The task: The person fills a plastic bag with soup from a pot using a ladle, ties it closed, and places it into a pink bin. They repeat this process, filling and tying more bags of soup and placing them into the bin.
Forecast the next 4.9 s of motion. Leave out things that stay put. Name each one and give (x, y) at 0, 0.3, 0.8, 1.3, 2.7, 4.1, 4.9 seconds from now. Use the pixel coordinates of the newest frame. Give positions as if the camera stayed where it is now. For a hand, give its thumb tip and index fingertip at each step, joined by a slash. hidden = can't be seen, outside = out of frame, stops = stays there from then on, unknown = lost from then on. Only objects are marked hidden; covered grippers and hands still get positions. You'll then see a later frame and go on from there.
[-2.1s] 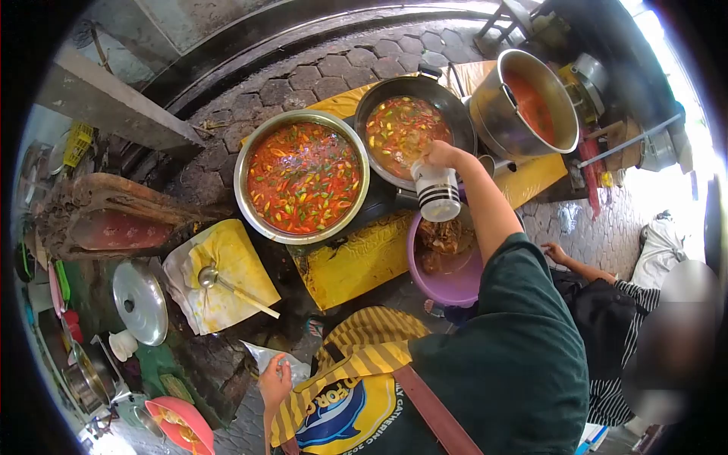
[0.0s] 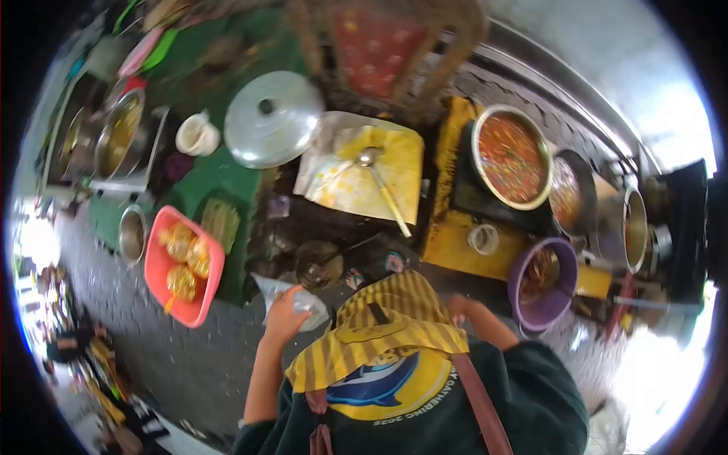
metal ladle with cream handle: (384, 190) (384, 190) (389, 187) (409, 196) (547, 192) (557, 202) (564, 203)
clear plastic bag: (292, 303) (301, 316) (309, 301) (313, 280) (492, 181) (496, 178) (500, 188)
left hand: (310, 312)/(300, 289) (301, 317)/(295, 306) (299, 303)/(289, 292) (293, 275)/(294, 273) (489, 169)/(477, 169) (489, 167)/(486, 170) (494, 174)/(493, 179)
right hand: (458, 324)/(457, 322) (407, 242)/(410, 236) (407, 214)/(411, 211) (425, 194)/(425, 195) (572, 198)/(565, 198) (563, 219)/(567, 211) (586, 210)/(580, 209)

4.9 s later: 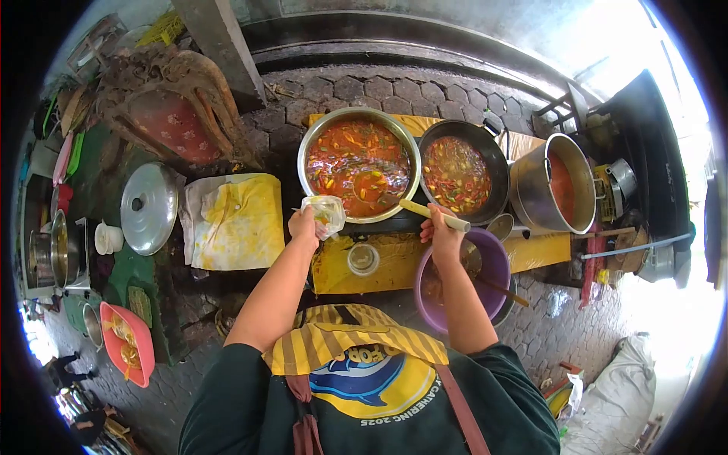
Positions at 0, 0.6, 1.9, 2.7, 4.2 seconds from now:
metal ladle with cream handle: (407, 205) (358, 232) (386, 203) (383, 198) (368, 214)
left hand: (308, 204)/(312, 208) (307, 204)/(315, 212) (306, 211)/(312, 217) (295, 212)/(299, 212) (292, 213)/(298, 213)
right hand: (433, 208)/(429, 207) (376, 275)/(371, 261) (412, 202)/(410, 204) (382, 225)/(383, 213) (373, 252)/(372, 237)

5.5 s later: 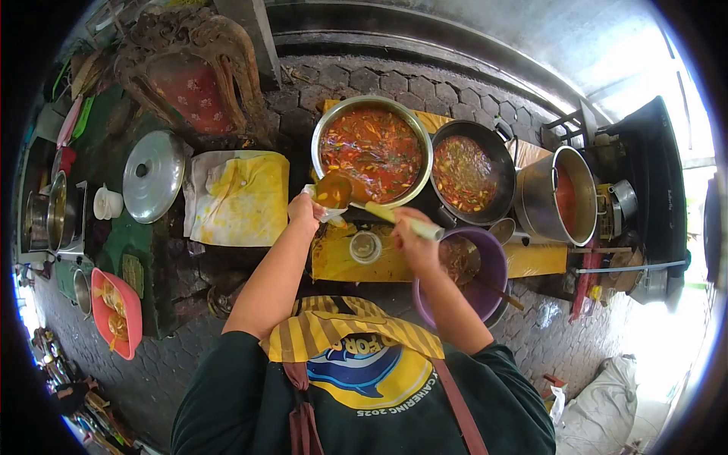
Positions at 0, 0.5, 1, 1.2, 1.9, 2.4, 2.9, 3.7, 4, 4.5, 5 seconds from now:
metal ladle with cream handle: (375, 209) (398, 196) (477, 217) (518, 269) (415, 199) (404, 203) (405, 195) (374, 199) (375, 188) (374, 193) (392, 190)
clear plastic bag: (328, 209) (321, 205) (312, 209) (311, 212) (310, 225) (323, 222) (329, 207) (312, 203) (303, 206) (307, 206) (316, 206)
left hand: (307, 191)/(315, 192) (304, 193)/(307, 191) (289, 195)/(290, 198) (285, 198)/(285, 201) (287, 211)/(289, 207) (306, 210)/(309, 204) (315, 196)/(321, 192) (291, 188)/(294, 191) (282, 188)/(286, 193) (287, 190)/(289, 195) (297, 189)/(298, 192)
right hand: (396, 221)/(394, 217) (393, 229)/(395, 215) (484, 246)/(485, 238) (524, 294)/(521, 288) (412, 218)/(416, 209) (421, 205)/(417, 205) (431, 198)/(427, 199) (386, 233)/(388, 221) (375, 208)/(379, 197) (386, 195)/(385, 193) (415, 190)/(412, 190)

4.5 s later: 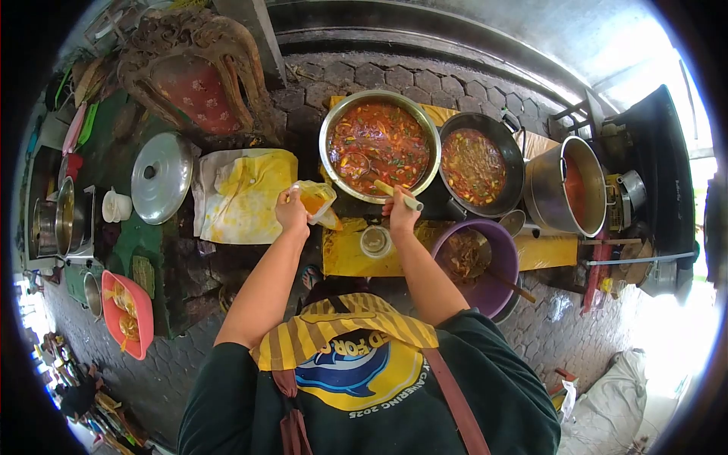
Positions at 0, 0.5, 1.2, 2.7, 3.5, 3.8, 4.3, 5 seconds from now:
metal ladle with cream handle: (383, 187) (401, 183) (390, 188) (364, 217) (374, 187) (389, 186) (388, 188) (382, 187)
clear plastic bag: (316, 201) (326, 200) (325, 196) (334, 211) (317, 200) (321, 205) (327, 204) (322, 201)
left hand: (296, 186)/(298, 190) (306, 184)/(307, 188) (306, 182)/(308, 186) (310, 182)/(312, 185) (295, 185)/(298, 188) (298, 189)/(301, 193) stops
right hand: (395, 188)/(394, 186) (424, 181)/(421, 182) (390, 225)/(392, 212) (377, 241)/(375, 230) (376, 195)/(379, 187) (404, 184)/(403, 184) (414, 188)/(411, 187) (384, 220)/(385, 205)

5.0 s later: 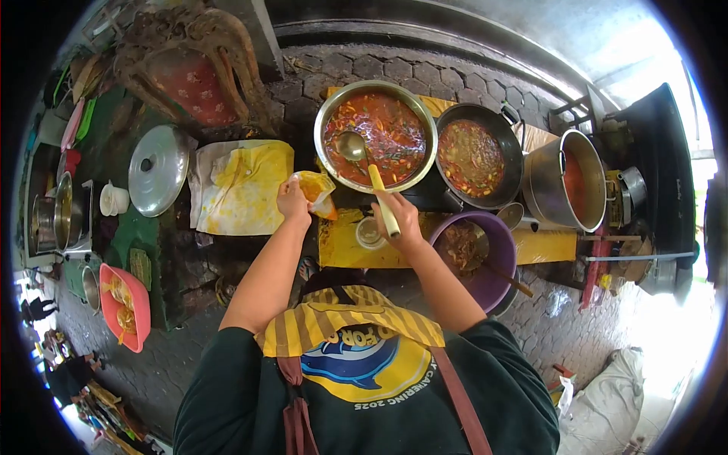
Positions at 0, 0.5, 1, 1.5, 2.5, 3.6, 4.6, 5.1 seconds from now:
metal ladle with cream handle: (373, 175) (373, 177) (379, 183) (340, 202) (278, 232) (253, 207) stops
clear plastic bag: (315, 191) (316, 193) (317, 195) (289, 198) (201, 362) (161, 367) (150, 411) (141, 412)
left hand: (294, 177)/(298, 181) (293, 177)/(297, 180) (296, 179)/(298, 183) (253, 177)/(256, 181) (181, 359)/(185, 360) (143, 368)/(145, 366) (142, 413)/(144, 410) (134, 405)/(136, 403)
right hand: (376, 209)/(377, 194) (377, 187)/(379, 179) (402, 190)/(399, 187) (364, 247)/(359, 232) (283, 232)/(283, 237) (153, 360)/(149, 356) (132, 395)/(133, 394) (139, 413)/(133, 414)

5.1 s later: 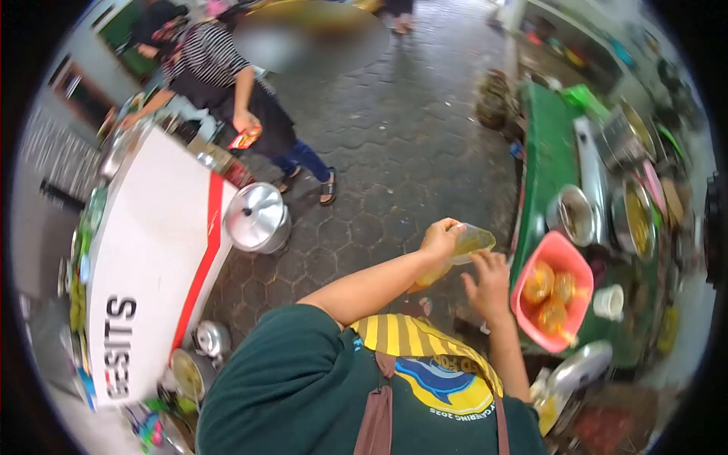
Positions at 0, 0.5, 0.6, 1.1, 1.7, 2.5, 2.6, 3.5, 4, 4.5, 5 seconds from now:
clear plastic bag: (457, 250) (447, 169) (449, 152) (514, 104) (579, 115) (583, 138) (581, 140) (568, 158) (562, 158) stops
left hand: (462, 224)/(462, 228) (441, 145)/(440, 151) (444, 129)/(444, 134) (505, 87)/(505, 91) (572, 97)/(570, 101) (581, 128)/(585, 131) (582, 127)/(585, 131) (571, 166)/(573, 170) (564, 159)/(567, 164) (561, 155)/(563, 159) (562, 149)/(565, 152)
right hand: (471, 275)/(477, 256) (457, 182)/(458, 174) (462, 163)/(464, 160) (525, 124)/(529, 124) (588, 132)/(591, 133) (586, 148)/(595, 156) (579, 146)/(591, 158) (596, 146)/(606, 148) (569, 167)/(570, 169) (563, 156)/(560, 156) (560, 154)/(557, 156)

